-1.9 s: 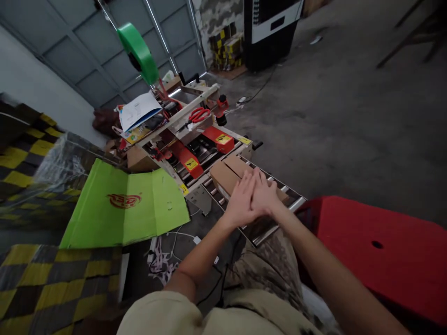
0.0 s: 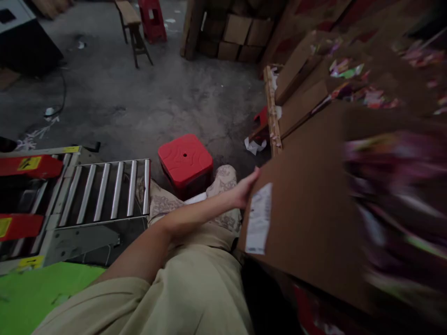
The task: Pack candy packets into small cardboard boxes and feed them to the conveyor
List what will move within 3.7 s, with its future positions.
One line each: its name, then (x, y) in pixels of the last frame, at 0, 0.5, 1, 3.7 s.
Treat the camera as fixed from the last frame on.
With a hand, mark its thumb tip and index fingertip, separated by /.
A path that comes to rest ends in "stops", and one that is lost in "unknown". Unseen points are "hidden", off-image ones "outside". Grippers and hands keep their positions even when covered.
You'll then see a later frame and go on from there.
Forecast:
cardboard box of candy packets: (349, 209) (186, 148) (192, 148) hidden
cardboard box of candy packets: hidden (335, 169) (335, 169) (402, 215)
left hand: (256, 168)/(277, 184) (164, 143)/(171, 145) (180, 125)/(182, 135) (194, 167)/(190, 161)

